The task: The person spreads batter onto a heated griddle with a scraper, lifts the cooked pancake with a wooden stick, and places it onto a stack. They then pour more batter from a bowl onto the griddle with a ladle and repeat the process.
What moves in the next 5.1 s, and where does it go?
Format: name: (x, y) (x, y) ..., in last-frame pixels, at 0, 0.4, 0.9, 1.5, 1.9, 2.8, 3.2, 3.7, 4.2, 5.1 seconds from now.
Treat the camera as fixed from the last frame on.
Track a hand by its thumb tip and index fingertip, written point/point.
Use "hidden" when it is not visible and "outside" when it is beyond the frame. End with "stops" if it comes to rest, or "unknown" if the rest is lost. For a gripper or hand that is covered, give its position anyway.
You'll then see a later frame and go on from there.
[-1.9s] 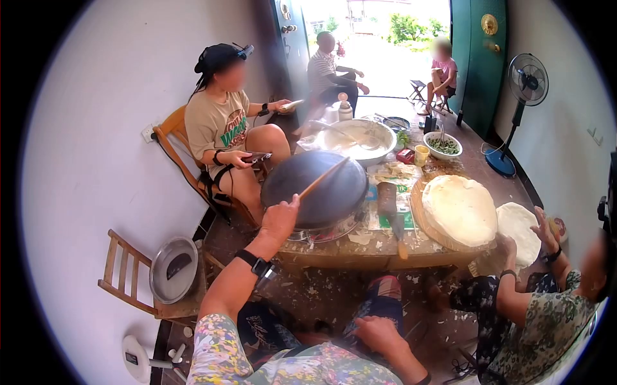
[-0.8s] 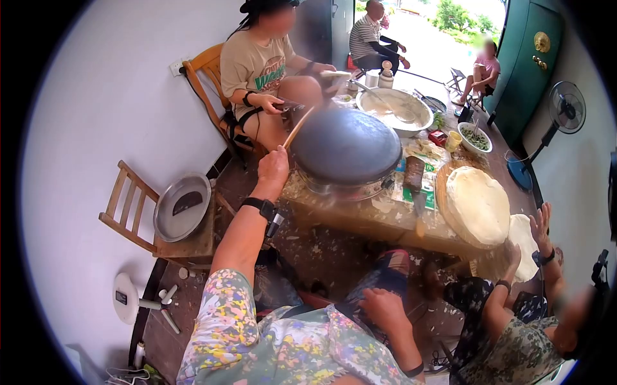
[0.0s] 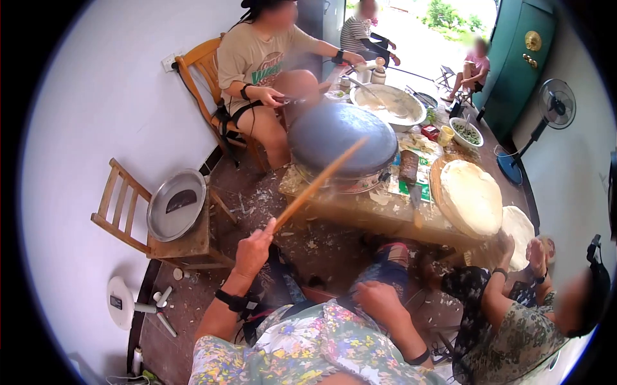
long wooden stick: (314, 187) (345, 207) (347, 175) (332, 142) (363, 153) (384, 194) (346, 227) (331, 250) stops
left hand: (270, 238)/(274, 218) (292, 245)/(300, 225) (302, 218)/(309, 199) (298, 167)/(305, 153) (321, 162)/(328, 152) (328, 218)/(342, 199) (294, 273)/(295, 257) (287, 294)/(287, 279) stops
right hand: (357, 300)/(361, 293) (358, 303)/(363, 295) (363, 297)/(369, 292) (369, 296)/(374, 292) (371, 296)/(377, 292) (374, 298)/(378, 293) (414, 237)/(420, 234) (451, 164)/(450, 146) (419, 213)/(421, 209) (367, 280)/(371, 275)

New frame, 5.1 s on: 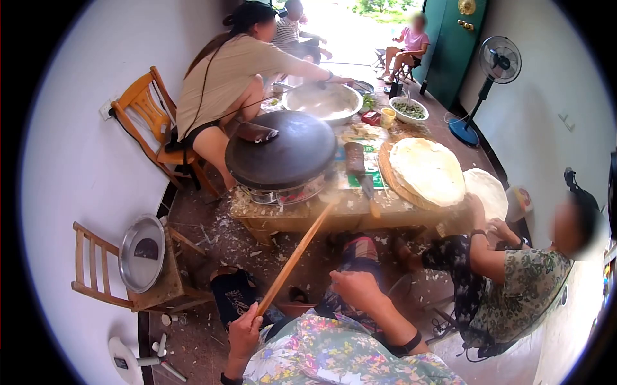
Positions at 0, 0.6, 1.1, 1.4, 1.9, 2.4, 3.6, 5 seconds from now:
long wooden stick: (292, 262) (288, 265) (284, 255) (276, 243) (270, 246) (261, 247) (264, 245) (255, 241)
left hand: (260, 318)/(256, 304) (259, 318)/(255, 304) (255, 315)/(250, 301) (250, 313)/(244, 299) (246, 316)/(239, 301) (243, 316)/(235, 302) (244, 315)/(237, 303) (239, 316)/(232, 304)
right hand: (334, 286)/(337, 279) (330, 288)/(335, 282) (329, 290)/(333, 282) (327, 291)/(331, 284) (323, 294)/(327, 287) (320, 295)/(325, 288) (323, 294)/(327, 288) (325, 297)/(328, 291)

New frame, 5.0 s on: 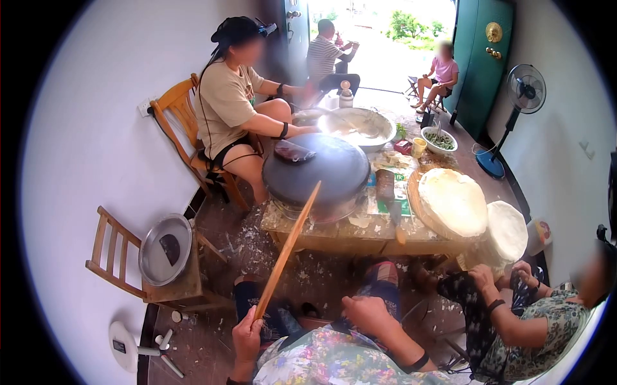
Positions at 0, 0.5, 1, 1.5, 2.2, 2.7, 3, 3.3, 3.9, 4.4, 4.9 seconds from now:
long wooden stick: (285, 253) (291, 252) (293, 249) (284, 249) (271, 245) (266, 243) (258, 241) (251, 240) (242, 239) (235, 239) (232, 239)
left hand: (259, 321)/(254, 309) (262, 319)/(257, 306) (262, 321)/(257, 307) (258, 323)/(252, 309) (251, 320)/(244, 306) (249, 320)/(241, 306) (244, 320)/(236, 306) (241, 319)/(232, 306) (236, 319)/(228, 305) (232, 317)/(224, 303) (229, 318)/(222, 304)
right hand: (345, 312)/(350, 307) (351, 313)/(343, 303) (351, 312)/(343, 304) (350, 313)/(340, 305) (347, 312)/(343, 307) (347, 315)/(337, 303) (347, 316)/(337, 303) (347, 315)/(337, 303) (347, 312)/(342, 307) stops

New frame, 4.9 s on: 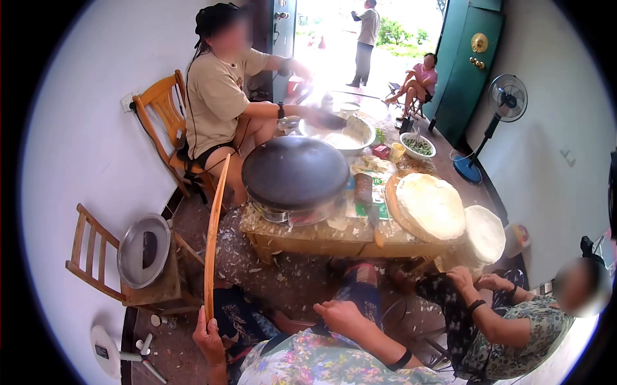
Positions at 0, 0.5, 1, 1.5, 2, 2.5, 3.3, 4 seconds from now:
long wooden stick: (212, 241) (208, 243) (214, 238) (216, 245) (217, 243) (216, 254) (140, 283) (140, 278)
left hand: (211, 321)/(203, 308) (210, 323)/(202, 310) (212, 319)/(203, 306) (212, 321)/(203, 307) (213, 322)/(205, 308) (211, 326)/(203, 314) (162, 318)/(154, 311) (146, 301)/(143, 299)

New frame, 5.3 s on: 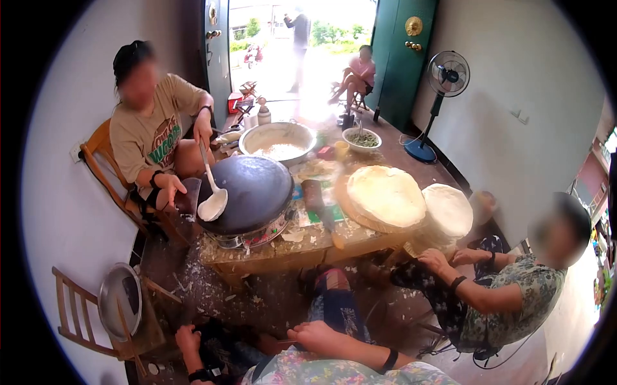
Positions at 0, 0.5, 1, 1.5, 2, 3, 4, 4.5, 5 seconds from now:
long wooden stick: (128, 336) (128, 336) (128, 336) (128, 336) (126, 332) (190, 291) (205, 260) (200, 263) (182, 294)
left hand: (198, 334)/(193, 327) (198, 332)/(195, 328) (198, 332)/(195, 327) (198, 331)/(195, 328) (141, 335)/(130, 327) (214, 352)/(204, 338) (219, 315)/(207, 294) (215, 318)/(203, 297) (200, 355)/(181, 340)
right hand: (303, 345)/(295, 335) (300, 342)/(293, 337) (299, 345)/(291, 339) (298, 345)/(293, 339) (300, 342)/(293, 336) (204, 301)/(191, 279) (208, 264)/(205, 244) (202, 267)/(199, 247) (203, 277)/(197, 260)

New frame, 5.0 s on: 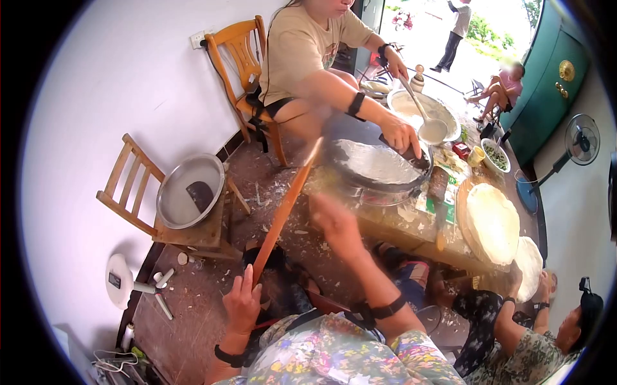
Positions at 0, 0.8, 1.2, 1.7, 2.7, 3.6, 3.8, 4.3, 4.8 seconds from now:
long wooden stick: (281, 219) (333, 258) (338, 252) (308, 232) (306, 231) (268, 220) stops
left hand: (260, 287)/(251, 265) (273, 312)/(277, 301) (277, 308)/(281, 296) (270, 300)/(269, 281) (271, 300)/(269, 279) (261, 297)/(251, 281) stops
right hand: (319, 215)/(321, 195) (403, 200)/(407, 193) (384, 214)/(385, 212) (410, 244)/(404, 240) (440, 219)/(437, 216) (355, 301)/(357, 293) (355, 304)/(355, 295) (351, 307)/(351, 298) (351, 307)/(351, 299)

